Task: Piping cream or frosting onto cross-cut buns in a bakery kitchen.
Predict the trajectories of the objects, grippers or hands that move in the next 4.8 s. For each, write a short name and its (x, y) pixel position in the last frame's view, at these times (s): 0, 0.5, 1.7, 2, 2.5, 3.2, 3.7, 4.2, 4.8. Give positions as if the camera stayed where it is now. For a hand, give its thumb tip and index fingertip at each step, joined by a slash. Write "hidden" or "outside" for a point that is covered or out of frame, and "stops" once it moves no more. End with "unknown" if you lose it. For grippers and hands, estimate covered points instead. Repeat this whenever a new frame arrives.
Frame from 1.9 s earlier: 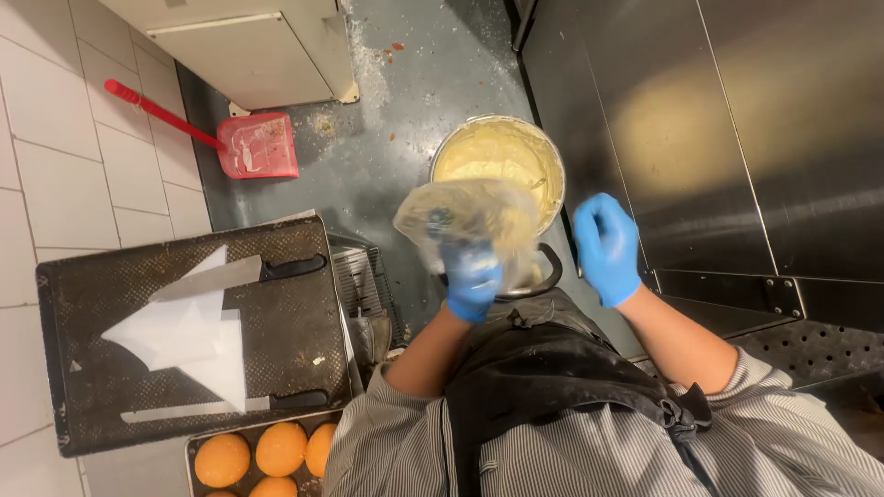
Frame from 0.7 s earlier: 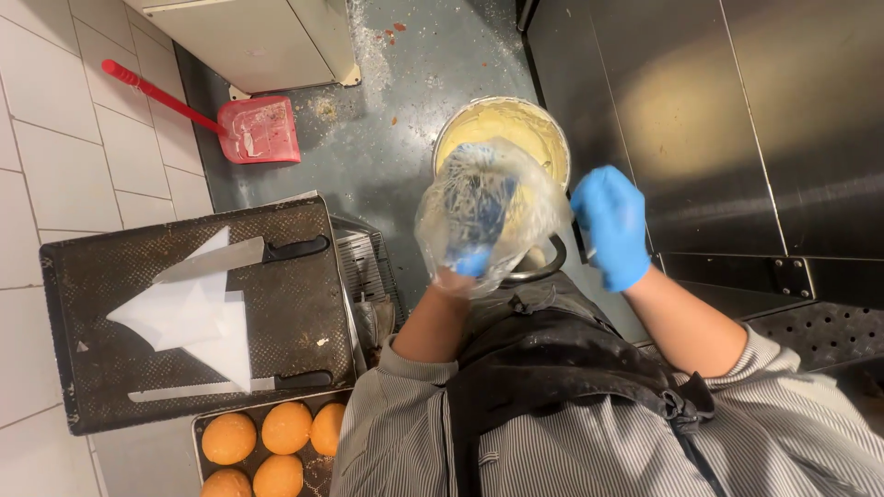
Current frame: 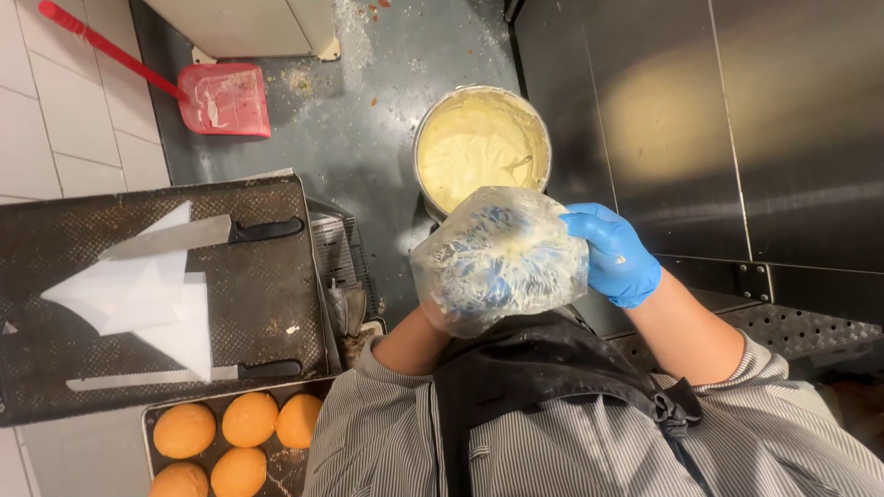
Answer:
clear plastic piping bag: (500, 258) (508, 179) (472, 230) (450, 242) (430, 227) (466, 212) (454, 201) (459, 190) (458, 178)
large metal spoon: (519, 163) (519, 163) (519, 163) (519, 163) (519, 163) (514, 183) (500, 139) (512, 180) (522, 138)
left hand: (474, 240)/(493, 208) (486, 162)/(516, 146) (468, 196)/(498, 156) (477, 185)/(507, 142) (481, 203)/(487, 178) (428, 248)/(429, 230) (444, 264)/(441, 246) (474, 197)/(467, 180) (476, 177)/(466, 161)
right hand: (566, 221)/(541, 221) (592, 188)/(597, 192) (546, 213)/(521, 226) (541, 254)/(536, 278) (572, 143)/(570, 153) (519, 184)/(523, 183) (520, 141)/(523, 139) (527, 171)/(530, 173) (545, 132)/(544, 129)

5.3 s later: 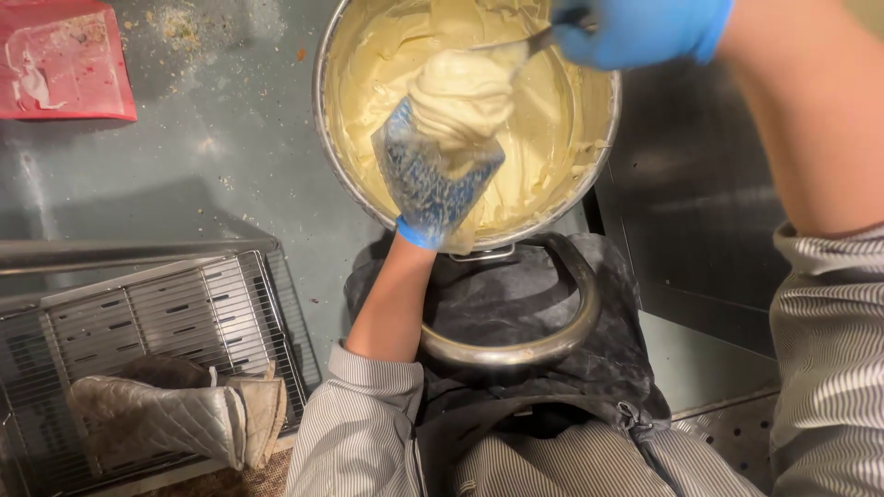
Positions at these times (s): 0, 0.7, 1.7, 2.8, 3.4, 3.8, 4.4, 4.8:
clear plastic piping bag: (437, 168) (417, 141) (407, 139) (407, 140) (426, 142) (412, 134) stops
large metal spoon: (495, 66) (457, 131) (530, 7) (539, 158) (496, 77) (462, 113) (530, 94) (497, 130)
left hand: (501, 155)/(445, 96) (455, 139)/(428, 114) (446, 146)/(441, 126) (451, 135)/(434, 112) (475, 116)/(403, 81) (458, 121)/(398, 94) (461, 122)/(412, 96) (473, 128)/(408, 94)
right hand: (559, 43)/(561, 45) (535, 182)/(508, 134) (560, 27)/(563, 25) (581, 132)/(572, 133) (559, 104)/(546, 91) (530, 184)/(504, 127) (630, 149)/(602, 100) (573, 154)/(556, 148)

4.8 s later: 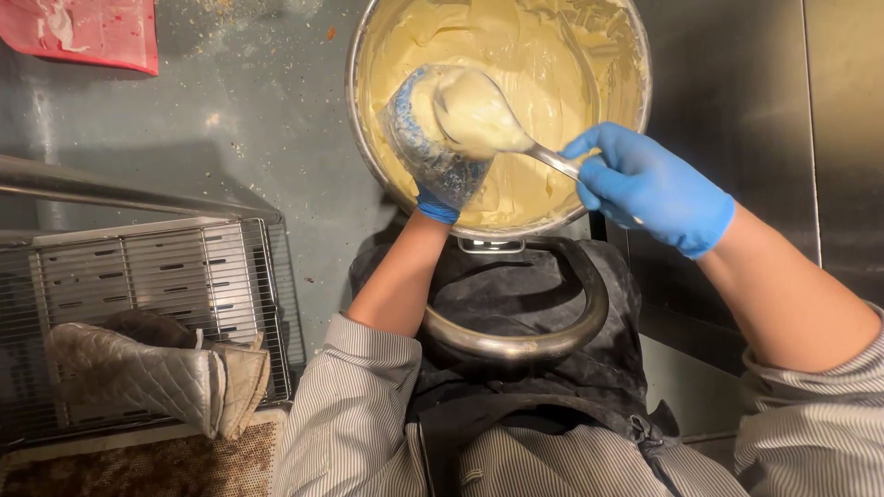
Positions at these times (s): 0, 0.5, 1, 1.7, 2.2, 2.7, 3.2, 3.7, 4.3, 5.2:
clear plastic piping bag: (428, 131) (429, 122) (439, 125) (475, 133) (507, 111) (528, 114) (535, 140) (574, 141) (692, 125) (695, 93)
large metal spoon: (514, 135) (597, 96) (547, 112) (572, 86) stops
left hand: (486, 136)/(426, 92) (471, 161)/(443, 126) (475, 178)/(442, 139) (503, 169)/(462, 104) (474, 144)/(455, 113) (465, 116)/(446, 93) (509, 127)/(503, 109) (623, 263)/(605, 189) (593, 312)/(580, 276) (553, 270)/(538, 255)
right hand: (585, 172)/(568, 164) (655, 118)/(654, 112) (579, 99)/(576, 103) (552, 93)/(514, 87) (612, 75)/(563, 57) (587, 139)/(587, 81) (500, 143)/(493, 81) (582, 102)/(556, 108) (744, 66)/(705, 105) (702, 88)/(696, 104)

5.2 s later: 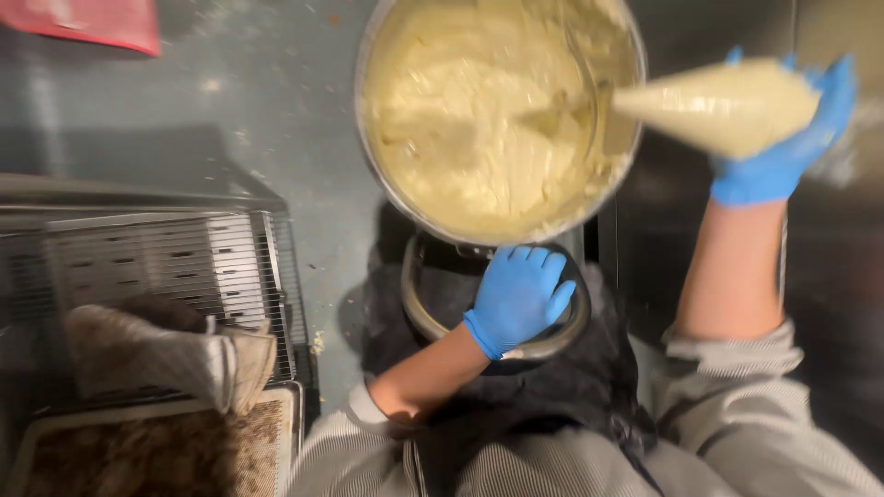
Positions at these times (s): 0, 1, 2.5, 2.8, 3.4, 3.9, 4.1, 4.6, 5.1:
clear plastic piping bag: (725, 108) hidden hidden outside hidden outside outside outside outside
left hand: (573, 284)/(558, 268) outside outside outside outside outside outside outside outside

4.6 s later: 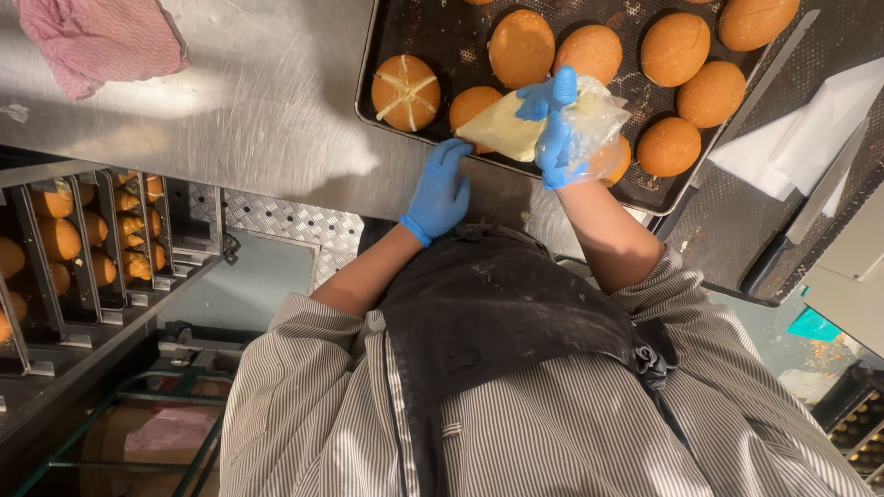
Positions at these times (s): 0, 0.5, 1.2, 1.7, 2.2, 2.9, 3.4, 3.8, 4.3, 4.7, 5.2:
clear plastic piping bag: (532, 124) (579, 104) (581, 112) (534, 108) (556, 101) (569, 115) (523, 117) (562, 111) (572, 128) (522, 120) (575, 118)
left hand: (461, 179)/(467, 148) (451, 148)/(466, 102) (456, 162)/(458, 114) (456, 176)/(456, 133) (454, 145)/(463, 98) (467, 152)/(458, 101) (466, 170)/(463, 139) (459, 147)/(468, 101) (464, 163)/(462, 116) (455, 164)/(447, 132) (455, 146)/(467, 108)
right hand: (568, 81)/(540, 110) (667, 41)/(626, 74) (656, 64)/(622, 86) (568, 57)/(541, 90) (597, 45)/(567, 79) (648, 66)/(610, 97) (560, 67)/(535, 101) (614, 56)/(577, 87) (650, 85)/(612, 115) (554, 79)/(522, 105) (655, 66)/(618, 94)

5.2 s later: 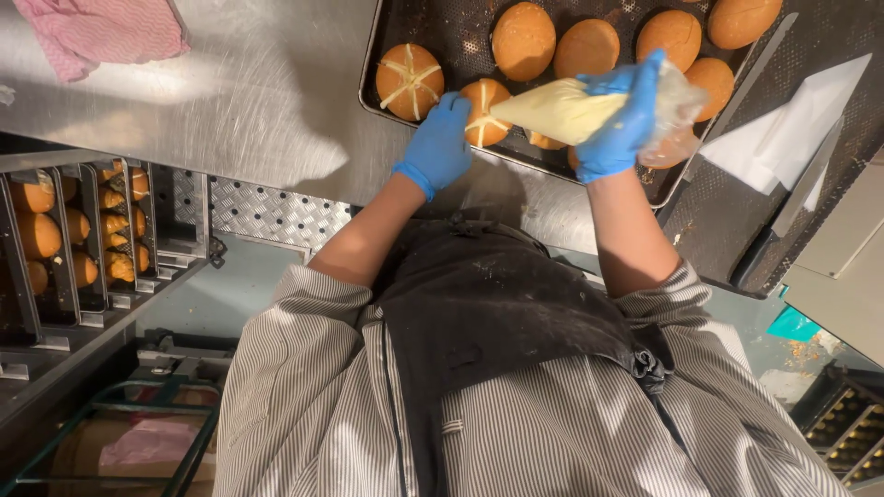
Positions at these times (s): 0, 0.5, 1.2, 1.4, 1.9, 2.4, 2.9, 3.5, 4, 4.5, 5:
clear plastic piping bag: (577, 110) (545, 119) (652, 113) (732, 116) (740, 190) (731, 221) (623, 254) (564, 224) (533, 206) (522, 196) (545, 207)
cross-cut bun: (546, 141) (546, 141) (546, 141) (546, 141) (613, 101) (572, 160) (490, 178) (492, 195) (490, 196) (481, 190) (491, 201)
left hand: (458, 140)/(470, 102) (461, 148)/(463, 100) (496, 187)/(502, 155) (508, 184)/(503, 140) (555, 159)/(541, 87) (506, 190)/(515, 140) (445, 204)/(459, 175) (458, 209)/(464, 169) (458, 216)/(459, 187) (453, 212)/(452, 191) (447, 188)/(475, 161)
right hand: (655, 59)/(619, 86) (606, 75)/(577, 101) (765, 74)/(726, 114) (804, 128)/(765, 96) (815, 212)/(774, 167) (798, 253)/(767, 205) (691, 282)/(661, 241) (632, 224)/(602, 215) (574, 193)/(542, 195) (561, 177)/(536, 190) (583, 182)/(554, 195)

